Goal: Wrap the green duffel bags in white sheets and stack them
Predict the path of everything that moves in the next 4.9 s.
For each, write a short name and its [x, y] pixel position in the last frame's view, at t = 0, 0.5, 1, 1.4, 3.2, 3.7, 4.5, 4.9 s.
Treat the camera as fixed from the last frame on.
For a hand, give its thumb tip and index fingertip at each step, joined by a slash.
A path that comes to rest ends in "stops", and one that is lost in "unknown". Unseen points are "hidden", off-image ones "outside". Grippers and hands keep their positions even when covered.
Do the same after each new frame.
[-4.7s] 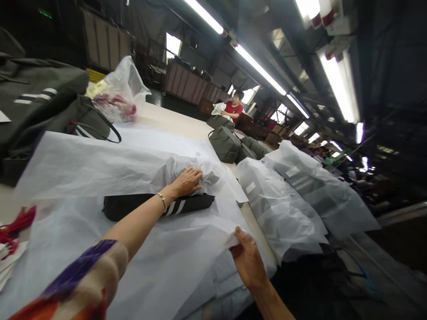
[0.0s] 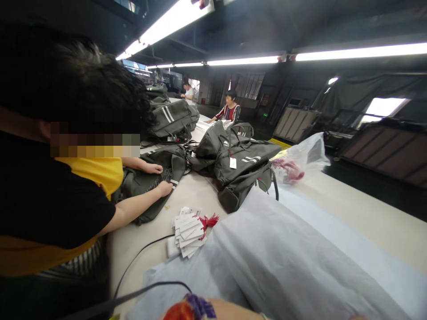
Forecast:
green duffel bag with white stripes: hidden hidden [299, 297] [293, 292] [328, 319] outside outside outside
white wrapping sheet: hidden hidden [297, 283] [311, 286] outside outside outside outside

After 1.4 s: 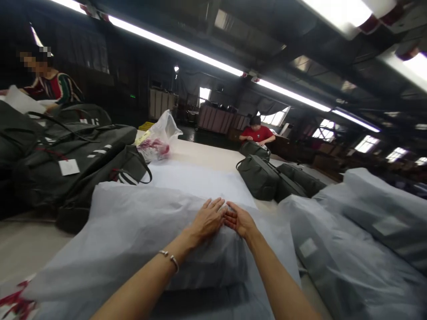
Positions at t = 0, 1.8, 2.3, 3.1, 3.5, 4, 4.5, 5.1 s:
green duffel bag with white stripes: [177, 240] [205, 234] [210, 235] [215, 234] [205, 236] [198, 238] [196, 230] [200, 220]
white wrapping sheet: [170, 231] [205, 230] [209, 230] [217, 230] [208, 232] [194, 231] [195, 226] [199, 217]
piece of clear tape: hidden hidden hidden hidden [310, 273] [293, 214] [227, 199] [226, 197]
left hand: [223, 219]/[227, 208] [221, 219]/[222, 206] [221, 220]/[222, 206] [222, 217]/[228, 202] [222, 217]/[220, 204] [227, 220]/[226, 206] [229, 223]/[229, 207] [226, 227]/[228, 208]
right hand: [229, 204]/[227, 203] [281, 242]/[275, 239] [290, 249]/[286, 250] [302, 253]/[302, 258] [310, 277]/[314, 285] [289, 216]/[292, 222] [230, 205]/[229, 201] [221, 185]/[215, 183]

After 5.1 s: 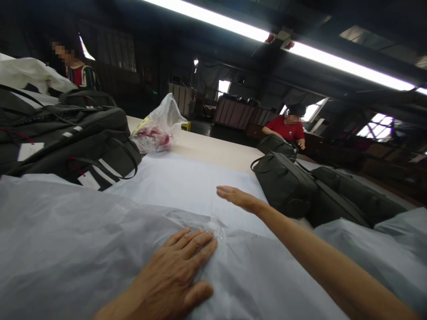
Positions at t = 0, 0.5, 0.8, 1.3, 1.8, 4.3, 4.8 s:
green duffel bag with white stripes: [160, 267] [155, 279] [136, 282] [80, 311] [45, 303] hidden hidden
white wrapping sheet: [160, 258] [152, 262] [120, 268] [73, 286] [54, 286] hidden hidden
left hand: [208, 291]/[220, 245] [209, 287]/[221, 244] [214, 289]/[221, 244] [137, 243]/[147, 220] [69, 232]/[64, 231] unknown
right hand: [217, 195]/[212, 190] [209, 193]/[196, 204] [196, 209]/[196, 208] [158, 212]/[164, 210] [98, 231]/[111, 217] outside outside

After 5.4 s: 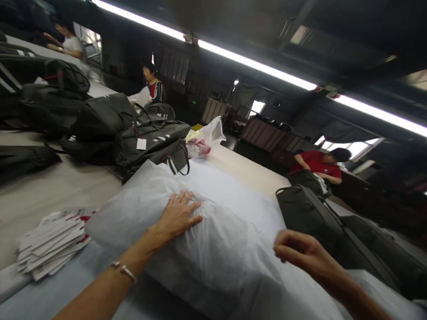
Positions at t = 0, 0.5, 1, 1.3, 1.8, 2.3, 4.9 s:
piece of clear tape: [275, 252] [190, 196] [193, 194] [193, 193] [191, 193] hidden hidden
left hand: [200, 217]/[200, 204] [204, 221]/[203, 204] [202, 223]/[202, 205] [201, 224]/[202, 205] [203, 223]/[202, 205] [203, 222]/[201, 201] outside
right hand: [276, 252]/[279, 259] [195, 203]/[197, 201] [193, 203]/[195, 198] [194, 202]/[191, 191] [189, 182]/[184, 181] [187, 177]/[186, 185] unknown

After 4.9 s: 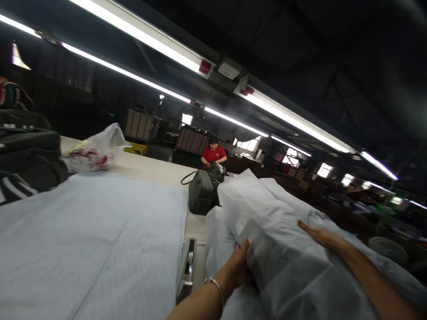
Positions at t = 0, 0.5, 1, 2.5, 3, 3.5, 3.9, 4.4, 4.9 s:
green duffel bag with white stripes: [287, 244] [199, 193] stops
white wrapping sheet: [284, 231] [219, 212] stops
white wrapping sheet: [93, 244] [93, 244] outside outside [62, 242] [94, 222] [95, 217] [93, 225] [96, 220]
left hand: [244, 235]/[249, 241] [165, 319]/[172, 290] unknown

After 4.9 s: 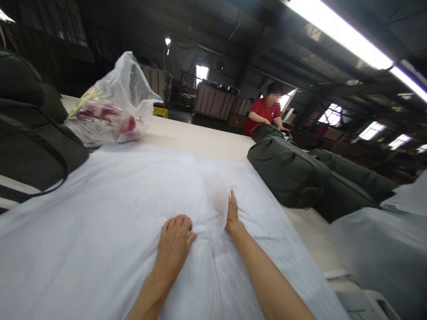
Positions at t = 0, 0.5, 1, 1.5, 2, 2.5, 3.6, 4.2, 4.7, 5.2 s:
white wrapping sheet: [157, 231] [163, 237] [170, 235] [162, 238] [164, 234] [170, 233] [169, 234] [166, 233] [168, 230] [171, 229]
left hand: [189, 234]/[191, 231] [209, 233]/[209, 211] [206, 216]/[204, 200] [182, 197]/[183, 193] [190, 208]/[191, 194] [186, 205]/[193, 201] [204, 199]/[202, 186] [207, 212]/[204, 196] [211, 214]/[205, 195] [211, 213]/[205, 193]
right hand: [217, 201]/[213, 194] [238, 202]/[233, 198] [240, 200]/[234, 199] [217, 200]/[214, 199] [195, 209]/[200, 196] [200, 201]/[203, 193] [199, 221]/[206, 206] [202, 234]/[205, 220] [198, 192]/[202, 184] [203, 190]/[206, 181]

